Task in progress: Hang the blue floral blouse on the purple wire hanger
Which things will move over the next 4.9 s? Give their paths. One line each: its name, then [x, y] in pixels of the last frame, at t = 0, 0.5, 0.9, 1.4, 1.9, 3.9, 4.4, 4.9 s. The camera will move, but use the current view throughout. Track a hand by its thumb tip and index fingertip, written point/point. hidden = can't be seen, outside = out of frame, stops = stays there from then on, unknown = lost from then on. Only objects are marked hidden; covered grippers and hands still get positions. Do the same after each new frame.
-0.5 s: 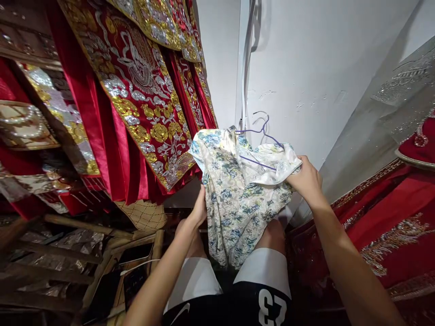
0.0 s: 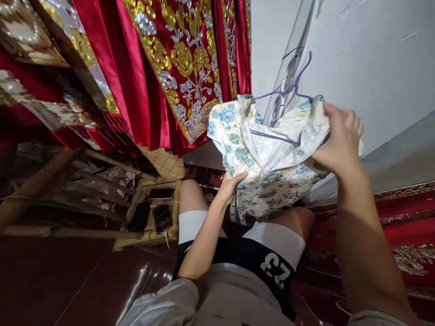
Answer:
blue floral blouse: [268, 163] [250, 163] [253, 163] [257, 166] [252, 165] [255, 151] [262, 173] [263, 214]
left hand: [248, 174]/[244, 162] [253, 186]/[246, 169] [251, 187]/[249, 180] [244, 189]/[243, 185] [245, 189]/[243, 181] unknown
right hand: [299, 140]/[319, 108] [276, 149]/[277, 134] [270, 187]/[263, 191] [259, 187]/[262, 196] [260, 188]/[261, 200] [270, 162]/[266, 170] [265, 190]/[266, 201] [284, 183]/[262, 193]

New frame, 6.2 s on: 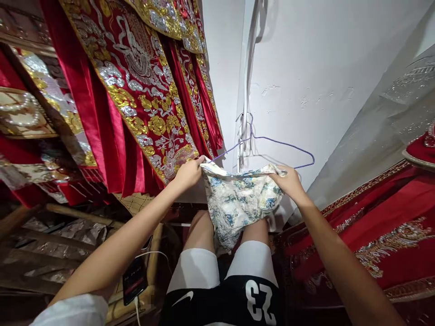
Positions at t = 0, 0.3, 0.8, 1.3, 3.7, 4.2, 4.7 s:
blue floral blouse: [238, 199] [235, 202] [247, 196] [238, 194] [230, 197] [221, 194] [227, 192]
purple wire hanger: [253, 145] [253, 145] [253, 145] [253, 145] [240, 132] [238, 125] [239, 139]
left hand: [200, 166]/[207, 158] [215, 152]/[223, 149] [209, 148]/[208, 148] [197, 158]/[199, 157] [226, 234]/[225, 226] [223, 228]/[229, 223] [221, 227]/[217, 218]
right hand: [269, 172]/[274, 176] [267, 174]/[267, 168] [294, 157]/[285, 163] unknown

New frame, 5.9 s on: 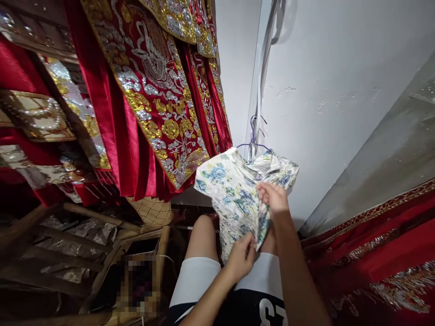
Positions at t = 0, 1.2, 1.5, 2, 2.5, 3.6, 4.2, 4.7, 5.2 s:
blue floral blouse: [243, 197] [241, 192] [254, 204] [253, 239] [260, 244] [238, 212] [251, 203] [250, 199] hidden
right hand: [259, 182]/[257, 190] [248, 213]/[246, 223] [254, 219]/[253, 230] unknown

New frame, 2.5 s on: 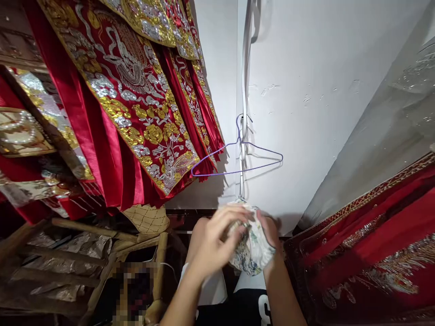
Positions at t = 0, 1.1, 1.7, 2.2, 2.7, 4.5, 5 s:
blue floral blouse: [251, 243] [231, 213] [243, 202] [242, 199] hidden [244, 205] [231, 208]
purple wire hanger: [240, 151] [240, 151] [240, 151] [240, 151] [240, 151] [265, 139] [239, 148]
left hand: [244, 227]/[250, 224] [200, 184]/[205, 184] [210, 162]/[213, 163] unknown
right hand: [251, 214]/[239, 225] [261, 175]/[263, 180] [283, 164]/[288, 146] [282, 161]/[281, 156] unknown

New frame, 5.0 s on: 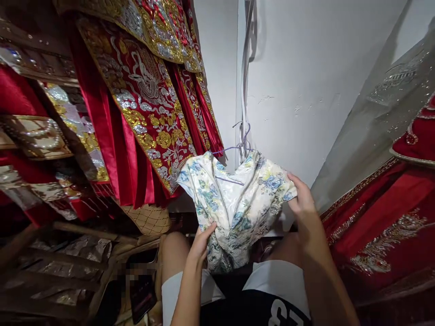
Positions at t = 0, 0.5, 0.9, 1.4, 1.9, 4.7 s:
blue floral blouse: [232, 206] [233, 202] [232, 204] [230, 205] [241, 196] [222, 219]
left hand: [216, 222]/[215, 215] [238, 230]/[234, 218] [237, 233]/[231, 217] [201, 224]/[197, 225] [239, 229]/[239, 231] [252, 216]/[253, 201]
right hand: [286, 177]/[282, 175] [242, 217]/[244, 228] [241, 218]/[243, 223] [242, 225]/[248, 234] [239, 223]/[241, 232] unknown

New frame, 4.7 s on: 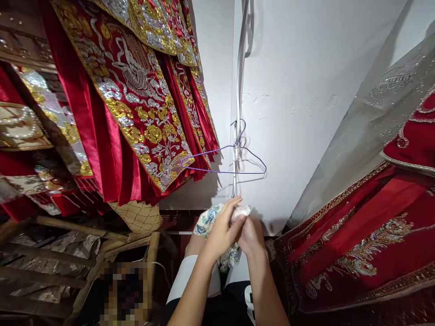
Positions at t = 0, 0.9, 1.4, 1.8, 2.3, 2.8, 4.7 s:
blue floral blouse: [212, 220] [234, 220] [233, 216] [233, 211] [237, 210] [239, 203] [227, 208]
left hand: [243, 217]/[245, 202] [217, 224]/[206, 228] [201, 204]/[197, 206] [212, 173]/[223, 168] [210, 160]/[209, 154] [204, 167]/[203, 167] [225, 234]/[226, 223]

